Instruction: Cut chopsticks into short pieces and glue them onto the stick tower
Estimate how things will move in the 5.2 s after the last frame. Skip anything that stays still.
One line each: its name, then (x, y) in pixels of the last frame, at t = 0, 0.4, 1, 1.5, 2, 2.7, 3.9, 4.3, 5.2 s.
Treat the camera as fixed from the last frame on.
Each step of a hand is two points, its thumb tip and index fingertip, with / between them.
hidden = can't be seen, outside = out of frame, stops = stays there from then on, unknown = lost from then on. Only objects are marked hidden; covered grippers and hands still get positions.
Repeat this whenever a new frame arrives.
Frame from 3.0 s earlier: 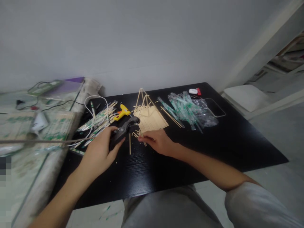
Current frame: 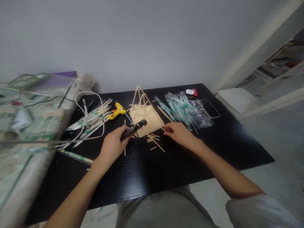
black cutting shears: (133, 130) (137, 135) (137, 137) (137, 139) (135, 134) (128, 124) (124, 128) (122, 125) (126, 126)
wooden chopstick: (157, 144) (158, 147) (157, 152) (157, 159) (156, 153) (152, 160) (149, 160) (145, 148) (146, 147)
wooden chopstick: (163, 129) hidden hidden hidden hidden (168, 136) stops
left hand: (131, 134)/(130, 134) (138, 140)/(133, 143) (138, 139)/(133, 147) (136, 138)/(132, 151) (131, 134)/(125, 146) (124, 127)/(119, 141) (123, 137)/(120, 139) (129, 135)/(125, 138) (131, 135)/(128, 139)
right hand: (165, 133)/(165, 132) (153, 136)/(153, 136) (147, 142)/(148, 132) (148, 146)/(142, 135) (148, 141)/(142, 126) (142, 151)/(136, 140) (140, 149)/(138, 141) (145, 133)/(147, 129) (160, 149)/(159, 150)

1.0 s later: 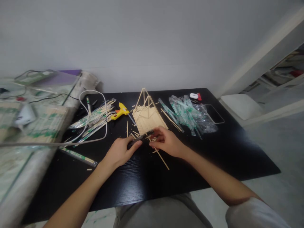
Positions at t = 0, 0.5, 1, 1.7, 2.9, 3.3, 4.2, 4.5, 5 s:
black cutting shears: (139, 139) (139, 142) (137, 135) (131, 125) (127, 128) (125, 126) (128, 127) (130, 128) (135, 131)
wooden chopstick: (127, 129) (127, 129) (127, 129) (127, 129) (123, 140) (129, 142) (132, 143) (133, 145) (128, 168)
wooden chopstick: (161, 156) (161, 163) (160, 157) (155, 164) (152, 164) (148, 151) (149, 150) (148, 143) (149, 143)
left hand: (141, 141)/(135, 148) (139, 141)/(134, 153) (133, 135)/(127, 148) (127, 128)/(121, 142) (125, 138)/(122, 140) (131, 137)/(127, 140) (134, 137)/(130, 140) (136, 140)/(133, 141) (139, 146)/(136, 148)
right hand: (150, 145)/(151, 135) (151, 149)/(145, 137) (151, 144)/(146, 129) (144, 153)/(139, 142) (142, 151)/(140, 143) (149, 136)/(150, 131) (162, 152)/(161, 154) (160, 144)/(158, 144) (135, 163)/(129, 163)

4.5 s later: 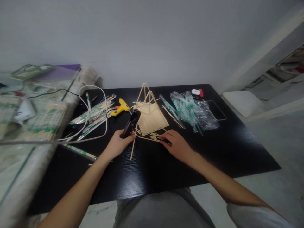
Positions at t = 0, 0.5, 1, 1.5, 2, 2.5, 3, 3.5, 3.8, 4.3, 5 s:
black cutting shears: (131, 124) (136, 127) (129, 126) (135, 128) (135, 129) stops
wooden chopstick: (134, 141) (129, 163) (142, 123) (144, 123) hidden hidden hidden hidden hidden hidden hidden
left hand: (137, 136)/(133, 137) (140, 142)/(136, 144) (133, 131)/(132, 131) (135, 133)/(134, 131) (135, 134)/(134, 133) (135, 134)/(134, 134) (135, 134)/(134, 135) (134, 135)/(131, 138) (132, 136)/(129, 138) (133, 136)/(134, 135) (130, 137)/(129, 139)
right hand: (161, 140)/(159, 140) (136, 159)/(130, 158) (142, 125)/(139, 124) (143, 126)/(141, 128) (142, 125)/(141, 129) (142, 125)/(141, 129) (142, 125)/(141, 130) (142, 126)/(143, 131) (141, 125)/(144, 131) (143, 127)/(148, 136) (142, 127)/(147, 136)

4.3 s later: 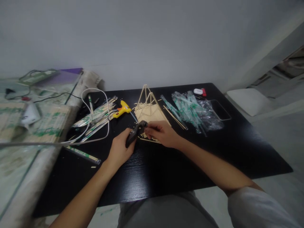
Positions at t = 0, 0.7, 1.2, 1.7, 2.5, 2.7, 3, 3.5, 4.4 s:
left hand: (134, 138)/(135, 137) (132, 139)/(130, 141) (133, 137)/(133, 138) (133, 138)/(134, 138) (133, 139)/(131, 141) (131, 139)/(130, 142) (133, 139)/(135, 138) (133, 138)/(135, 137) (134, 138)/(137, 134)
right hand: (144, 129)/(150, 138) (143, 129)/(148, 138) (142, 132)/(143, 133) (143, 132)/(145, 135) (142, 132)/(146, 137) (142, 132)/(146, 137) (142, 132)/(147, 138) (143, 132)/(148, 139) (144, 130)/(146, 139)

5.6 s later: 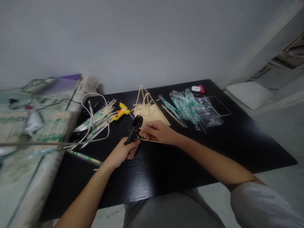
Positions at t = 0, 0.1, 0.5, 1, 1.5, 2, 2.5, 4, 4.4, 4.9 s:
black cutting shears: (134, 131) (133, 132) (129, 130) (116, 126) (108, 124) (110, 122) (131, 122) (127, 130) stops
wooden chopstick: (141, 129) (141, 129) (152, 147) (150, 132) (141, 145) (138, 152) (146, 141) hidden hidden hidden
wooden chopstick: (154, 141) (154, 141) (154, 141) (154, 141) (155, 142) (145, 142) (147, 144) hidden hidden hidden
left hand: (141, 141)/(135, 147) (141, 142)/(134, 148) (138, 137)/(138, 146) (132, 134)/(131, 132) (125, 129)/(124, 132) (127, 128)/(125, 130) (141, 129)/(139, 128) (143, 140)/(141, 138) stops
right hand: (142, 128)/(142, 136) (142, 128)/(141, 134) (149, 117)/(150, 115) (166, 130)/(171, 131) (170, 144)/(165, 145) (163, 135)/(164, 129) (142, 137)/(145, 126) (143, 150)/(144, 152) (143, 149)/(142, 152) (141, 146)/(138, 145)

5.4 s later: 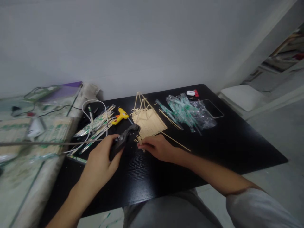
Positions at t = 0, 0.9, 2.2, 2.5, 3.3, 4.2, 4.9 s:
black cutting shears: (123, 139) (130, 145) (135, 137) (139, 139) (140, 143) (139, 146) (140, 147)
wooden chopstick: hidden hidden (158, 151) (159, 152) (163, 159) (166, 167) (158, 170)
left hand: (122, 148)/(122, 140) (112, 156)/(119, 144) (135, 142)/(132, 142) (138, 142)/(137, 147) (140, 146)/(137, 151) (138, 152)/(140, 151) (139, 148)/(133, 159)
right hand: (140, 147)/(141, 149) (139, 147)/(141, 148) (158, 152)/(157, 151) (155, 145)/(155, 148) (146, 144)/(147, 146) (147, 149)/(148, 155) (148, 155)/(143, 142)

